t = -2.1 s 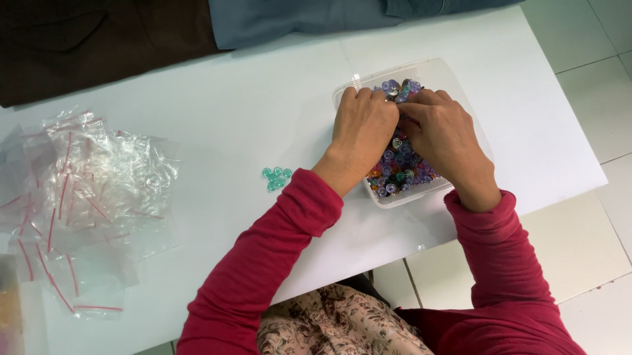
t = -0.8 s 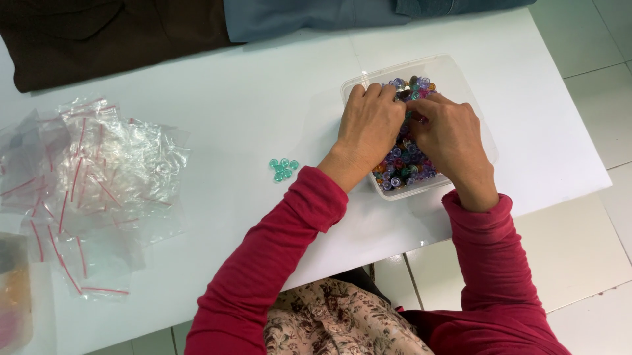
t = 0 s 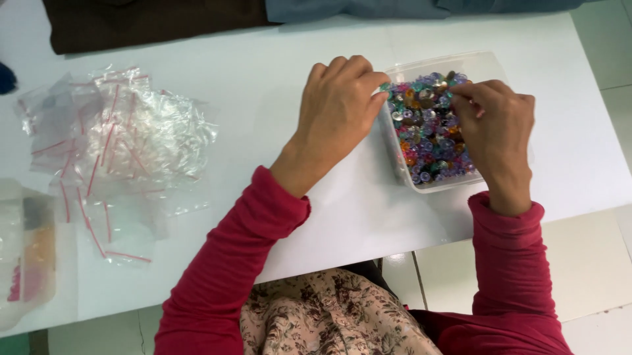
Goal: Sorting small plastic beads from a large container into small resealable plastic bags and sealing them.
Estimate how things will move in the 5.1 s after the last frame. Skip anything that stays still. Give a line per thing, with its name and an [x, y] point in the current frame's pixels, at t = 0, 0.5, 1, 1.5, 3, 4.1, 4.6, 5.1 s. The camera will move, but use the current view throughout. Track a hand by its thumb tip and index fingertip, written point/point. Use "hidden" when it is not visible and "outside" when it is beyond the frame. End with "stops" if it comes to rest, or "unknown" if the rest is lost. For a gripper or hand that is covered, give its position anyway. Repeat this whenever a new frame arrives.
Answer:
left hand: [381, 95]/[385, 82] [297, 143]/[297, 136] [295, 149]/[298, 137] [291, 143]/[297, 133] [296, 147]/[298, 133] [306, 139]/[316, 124] [411, 164]/[413, 180] [409, 125]/[415, 121]
right hand: [455, 97]/[449, 92] [317, 140]/[308, 135] [317, 143]/[307, 137] [318, 145]/[306, 133] [315, 148]/[307, 134] [340, 177]/[328, 163] [458, 164]/[445, 160] [458, 144]/[449, 132]

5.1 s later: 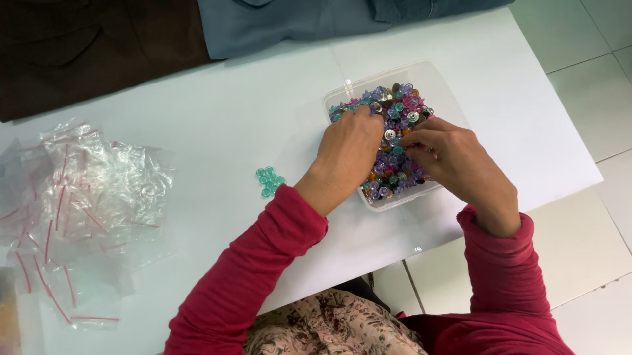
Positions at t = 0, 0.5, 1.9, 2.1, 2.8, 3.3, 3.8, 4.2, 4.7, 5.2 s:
small clear zip bag with red seal: [97, 293] [97, 293] [97, 293] [97, 293] [97, 293] [97, 293] [97, 293] [97, 293] [103, 279] [214, 200]
left hand: [362, 140]/[367, 135] [365, 128]/[370, 129] [256, 196]/[254, 184] [255, 196]/[253, 184] [101, 254]/[105, 240] [89, 252]/[91, 241] [18, 339]/[14, 323] [48, 343]/[12, 332] [10, 349]/outside [184, 212]/[178, 220]
right hand: [410, 154]/[401, 143] [397, 152]/[396, 141] [273, 190]/[264, 176] [268, 188]/[261, 174] [144, 215]/[135, 208] [139, 195]/[126, 193] [100, 269]/[97, 257] [88, 321]/[84, 300] [76, 282]/[94, 284] [219, 187]/[215, 181]

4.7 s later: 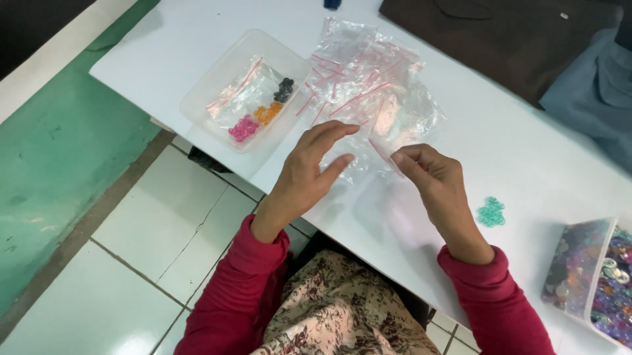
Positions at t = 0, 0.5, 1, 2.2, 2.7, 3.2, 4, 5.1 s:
small clear zip bag with red seal: [380, 163] [529, 199] [509, 202] [510, 208] [503, 214] [484, 183] [485, 195] [486, 193]
left hand: [350, 156]/[356, 129] [522, 189]/[513, 190] [508, 196]/[512, 194] [522, 224]/[519, 194] [515, 241]/[542, 205] [500, 199]/[519, 164] [498, 215]/[514, 180] [501, 210]/[516, 174]
right hand: [395, 154]/[386, 163] [570, 201]/[565, 193] [528, 205]/[539, 200] [513, 213]/[517, 215] [518, 224]/[515, 223] [524, 200]/[522, 190] [532, 199]/[538, 188] [532, 198]/[537, 184]

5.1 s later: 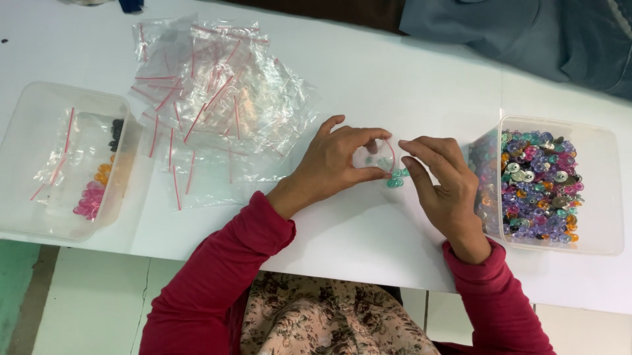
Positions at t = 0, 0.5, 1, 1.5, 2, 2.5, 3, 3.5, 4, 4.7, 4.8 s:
small clear zip bag with red seal: [373, 163] [368, 154] [372, 160] [365, 150] [373, 170] [371, 150] [373, 165] [369, 144] [382, 166] [374, 150] [379, 157]
left hand: [387, 178]/[388, 136] [383, 168]/[382, 127] [383, 174]/[386, 136] [379, 161]/[379, 123] [384, 181]/[387, 147] [384, 160]/[385, 117] [381, 175]/[386, 141] [381, 154]/[378, 112] [387, 178]/[393, 142] [382, 163]/[385, 123] [380, 168]/[387, 132]
right hand: [407, 157]/[403, 144] [391, 165]/[391, 158] [412, 152]/[403, 141] [411, 176]/[407, 162] [406, 165]/[405, 150] [406, 163]/[396, 158] [403, 160]/[403, 145] [383, 173]/[386, 164] [404, 162]/[407, 148] [404, 170]/[400, 160] [410, 161]/[405, 152]

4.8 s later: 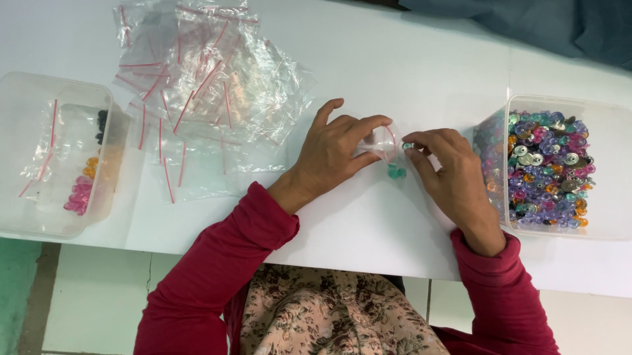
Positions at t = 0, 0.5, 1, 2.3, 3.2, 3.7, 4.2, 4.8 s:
small clear zip bag with red seal: [378, 145] [367, 128] [378, 144] [381, 150] [378, 145] [382, 145] [404, 140] [399, 137]
bunch of teal plastic beads: [396, 171] [396, 171] [396, 171] [364, 154] [359, 152] [364, 156] [385, 150] [383, 156]
left hand: [380, 156]/[386, 119] [384, 138]/[378, 95] [381, 155]/[387, 118] [382, 160]/[390, 126] [388, 154]/[389, 117] [393, 158]/[391, 119] [385, 137]/[382, 93] [391, 147]/[386, 148]
right hand: [411, 148]/[406, 138] [406, 152]/[405, 141] [403, 157]/[400, 149] [413, 153]/[412, 152] [415, 153]/[411, 150] [397, 161]/[407, 140] [420, 149]/[424, 143] [401, 161]/[438, 106]

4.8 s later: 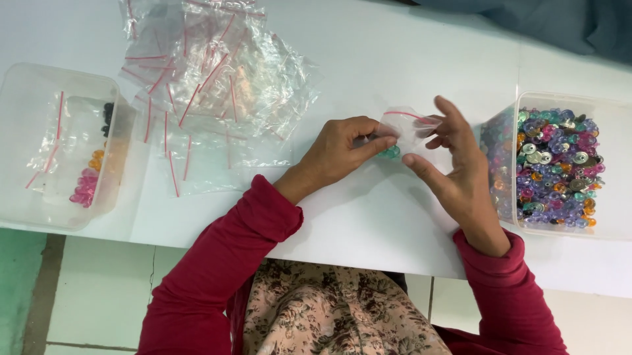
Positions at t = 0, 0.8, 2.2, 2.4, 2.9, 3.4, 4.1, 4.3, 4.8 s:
small clear zip bag with red seal: [405, 132] [413, 146] [420, 135] [418, 137] [422, 138] [422, 126] [420, 132] [415, 128] [419, 140]
bunch of teal plastic beads: [389, 150] [387, 150] [402, 154] [397, 154] [404, 157] [404, 150] [403, 152] [402, 154] [401, 161]
left hand: [397, 142]/[392, 143] [393, 164]/[404, 125] [399, 152]/[398, 146] [396, 145]/[395, 143] [400, 153]/[400, 146] [406, 146]/[404, 142] [403, 144]/[400, 142] [403, 144]/[398, 146] [402, 150]/[402, 146]
right hand: [406, 156]/[446, 101] [400, 155]/[407, 147] [408, 140]/[409, 137] [400, 151]/[406, 147] [402, 145]/[406, 145] [415, 139]/[417, 138] [403, 147]/[409, 140] [419, 141]/[422, 135] [401, 148]/[407, 139]

